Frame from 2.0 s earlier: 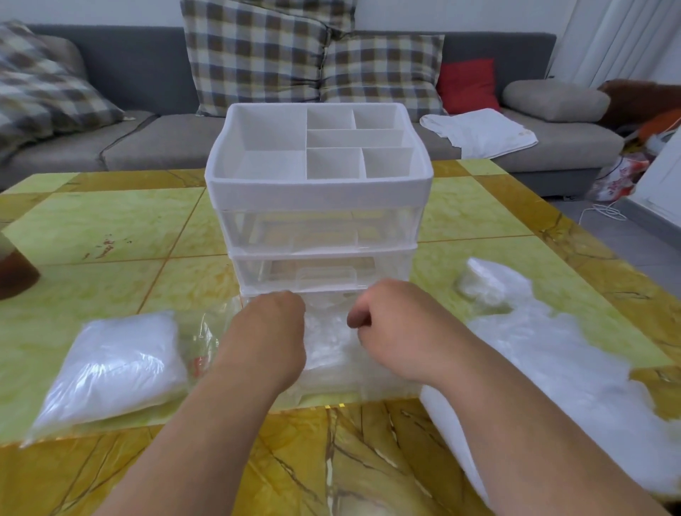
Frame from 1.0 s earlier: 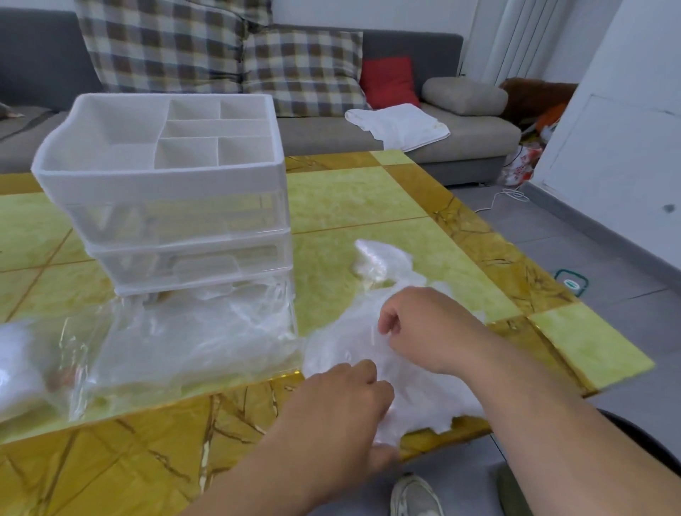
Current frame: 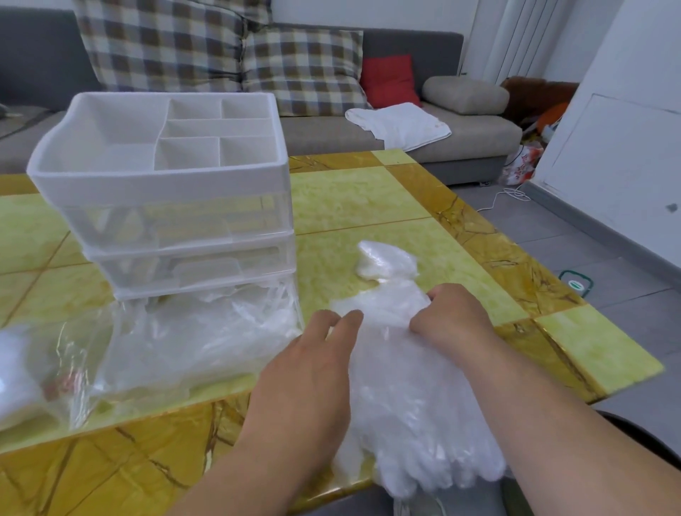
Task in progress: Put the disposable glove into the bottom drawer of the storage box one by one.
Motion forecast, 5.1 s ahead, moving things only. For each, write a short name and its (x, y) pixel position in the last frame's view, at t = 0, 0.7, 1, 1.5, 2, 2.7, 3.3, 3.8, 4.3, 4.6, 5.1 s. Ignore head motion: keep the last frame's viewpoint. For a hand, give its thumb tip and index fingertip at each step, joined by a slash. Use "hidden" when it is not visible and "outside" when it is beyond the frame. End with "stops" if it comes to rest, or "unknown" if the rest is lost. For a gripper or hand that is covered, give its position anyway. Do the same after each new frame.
clear disposable plastic glove: (410, 388) (415, 387) (413, 385) (411, 387) (407, 356) (377, 360) (360, 364) (356, 361) (352, 365) stops
left hand: (320, 357)/(359, 287) (354, 386)/(366, 360) (349, 394)/(363, 380) (353, 381)/(370, 350) (355, 311)/(351, 272) (321, 290)/(332, 294) (298, 279)/(310, 290) (307, 291)/(320, 295) (305, 292)/(322, 298) (306, 295)/(320, 300) (314, 300)/(324, 289)
right hand: (423, 322)/(422, 317) (401, 319)/(421, 307) (404, 320)/(420, 302) (376, 333)/(378, 296) (402, 291)/(398, 289) (387, 259)/(390, 283) (408, 295)/(389, 276) (382, 259)/(375, 264) (359, 285)/(364, 239) (389, 255)/(389, 279) (377, 282)/(373, 277)

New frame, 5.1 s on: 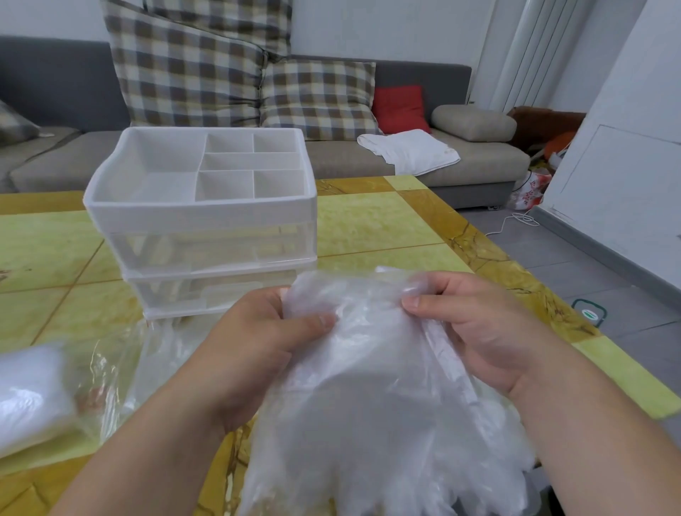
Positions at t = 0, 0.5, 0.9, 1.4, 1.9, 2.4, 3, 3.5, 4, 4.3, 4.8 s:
clear disposable plastic glove: (378, 388) (378, 391) (377, 393) (351, 412) (146, 375) (199, 342) (152, 324) (178, 333) (196, 333) (200, 345) (209, 355)
left hand: (342, 328)/(351, 317) (328, 301)/(335, 292) (315, 303)/(312, 249) (340, 352)/(329, 283) (228, 292)/(227, 293) (198, 281)/(202, 288) (172, 306)/(172, 327) (162, 321)/(152, 342) (200, 320)/(209, 321) (191, 354)/(198, 365) (206, 359)/(234, 336)
right hand: (399, 311)/(397, 306) (406, 282)/(393, 294) (400, 312)/(389, 314) (351, 319)/(348, 318) (380, 293)/(324, 288) (321, 331)/(314, 306) (241, 303)/(223, 307) (278, 331)/(238, 320) (250, 365)/(230, 329) (251, 355)/(239, 328) (268, 357)/(242, 339)

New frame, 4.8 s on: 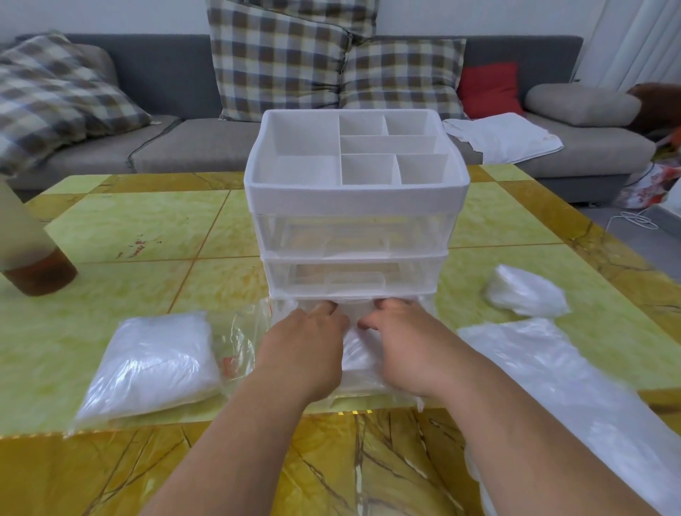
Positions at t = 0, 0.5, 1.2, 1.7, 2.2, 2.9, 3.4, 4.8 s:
clear disposable plastic glove: (359, 346) (367, 354) (362, 356) (366, 348) (364, 349) (374, 352) stops
clear disposable plastic glove: hidden hidden hidden hidden (579, 428) (579, 428) (579, 428) (602, 444)
left hand: (324, 344)/(347, 324) (347, 332)/(357, 314) (365, 362)/(353, 337) (361, 366)/(351, 322) (320, 343)/(335, 308) (379, 307)/(405, 291) (524, 412)/(530, 417) (514, 425)/(534, 419)
right hand: (385, 351)/(355, 328) (393, 322)/(366, 326) (346, 324)/(377, 369) (399, 328)/(391, 339) (394, 340)/(382, 338) (535, 288)/(522, 294) (593, 331)/(584, 341) (546, 333)/(588, 358)

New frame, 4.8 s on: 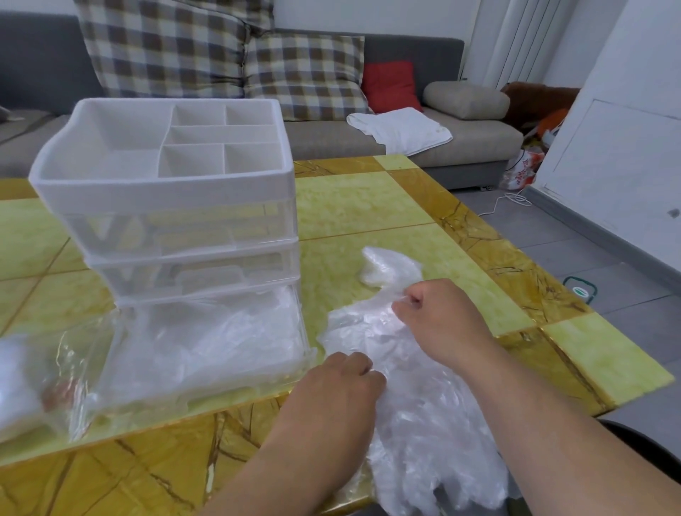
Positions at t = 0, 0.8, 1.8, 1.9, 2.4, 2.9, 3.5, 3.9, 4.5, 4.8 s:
clear disposable plastic glove: (420, 394) (405, 387) (397, 379) (395, 373) (388, 375) (381, 388) (349, 372) (272, 313) (178, 343) (187, 330)
left hand: (365, 392)/(384, 383) (355, 315)/(344, 324) (344, 314)/(320, 339) (338, 310)/(329, 333) (349, 313)/(339, 307) (363, 318)/(333, 338) (291, 304)/(276, 330) (244, 264)/(255, 275) (145, 298)/(124, 340) (132, 309)/(116, 346)
right hand: (397, 304)/(423, 320) (402, 305)/(399, 286) (392, 286)/(408, 302) (399, 279)/(404, 293) (393, 276)/(398, 288) (358, 298)/(366, 307) (396, 312)/(372, 310) (358, 240)/(350, 239) (235, 299)/(212, 295) (249, 327)/(222, 340)

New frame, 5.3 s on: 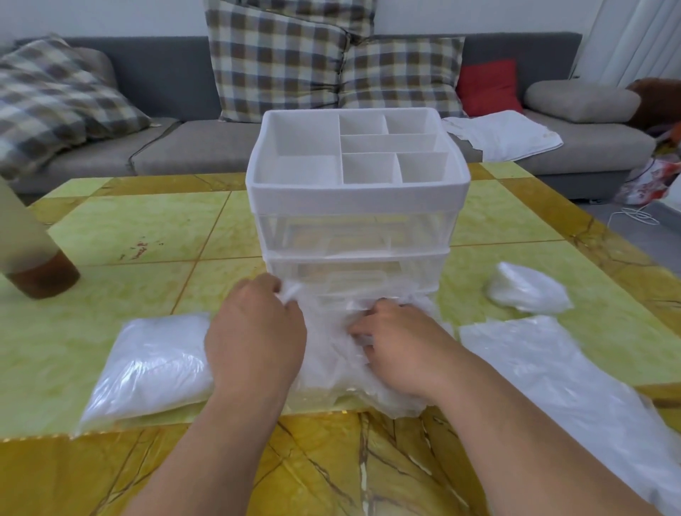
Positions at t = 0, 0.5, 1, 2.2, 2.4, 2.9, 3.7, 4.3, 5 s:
clear disposable plastic glove: (340, 346) (355, 351) (363, 347) (369, 350) (371, 342) (366, 341) (372, 339) (372, 346) (423, 349)
left hand: (281, 296)/(284, 298) (327, 341)/(347, 317) (354, 346)/(343, 318) (333, 351)/(348, 318) (330, 351)/(350, 318) (328, 329)/(341, 306) (384, 363)/(372, 315) (317, 338)/(326, 345) (349, 309)/(359, 298)
right hand: (369, 348)/(348, 344) (379, 347)/(348, 344) (381, 361)/(364, 367) (396, 333)/(379, 326) (408, 316)/(401, 330) (378, 337)/(375, 322) (385, 352)/(374, 317) (421, 322)/(381, 305) (449, 322)/(409, 311)

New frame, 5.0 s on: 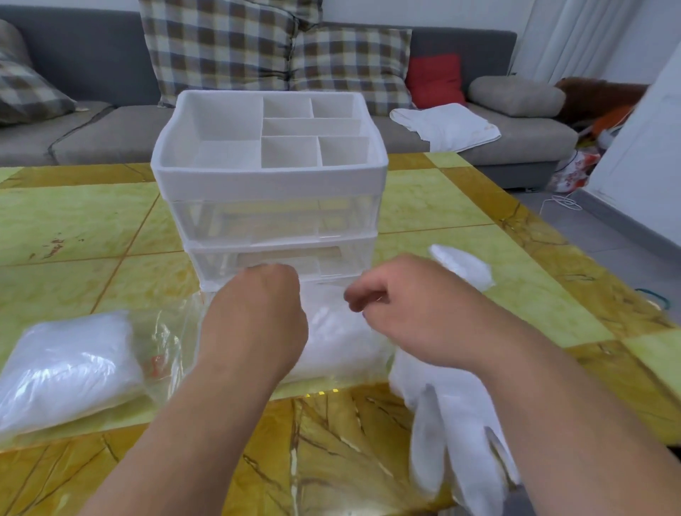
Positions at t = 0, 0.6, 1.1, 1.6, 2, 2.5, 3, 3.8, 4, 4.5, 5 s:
clear disposable plastic glove: (452, 410) (452, 410) (452, 410) (452, 410) (452, 410) (452, 410) (483, 381) (492, 337) (478, 351) (460, 349) (461, 345)
left hand: (280, 297)/(291, 287) (448, 395)/(449, 391) (461, 397)/(452, 386) (460, 399)/(448, 383) (463, 400)/(450, 385) (460, 400)/(446, 380) (456, 403)/(441, 386) (443, 275)/(414, 240) (474, 290)/(403, 251) (399, 280)/(408, 276) (418, 293)/(409, 260)
right hand: (374, 304)/(338, 295) (486, 320)/(474, 282) (494, 314)/(487, 314) (472, 329)/(484, 310) (463, 324)/(471, 307) (445, 314)/(455, 295) (449, 289)/(462, 309) (512, 237)/(511, 254) (487, 251)/(488, 264) (475, 260)/(460, 263) (495, 244)/(475, 270)

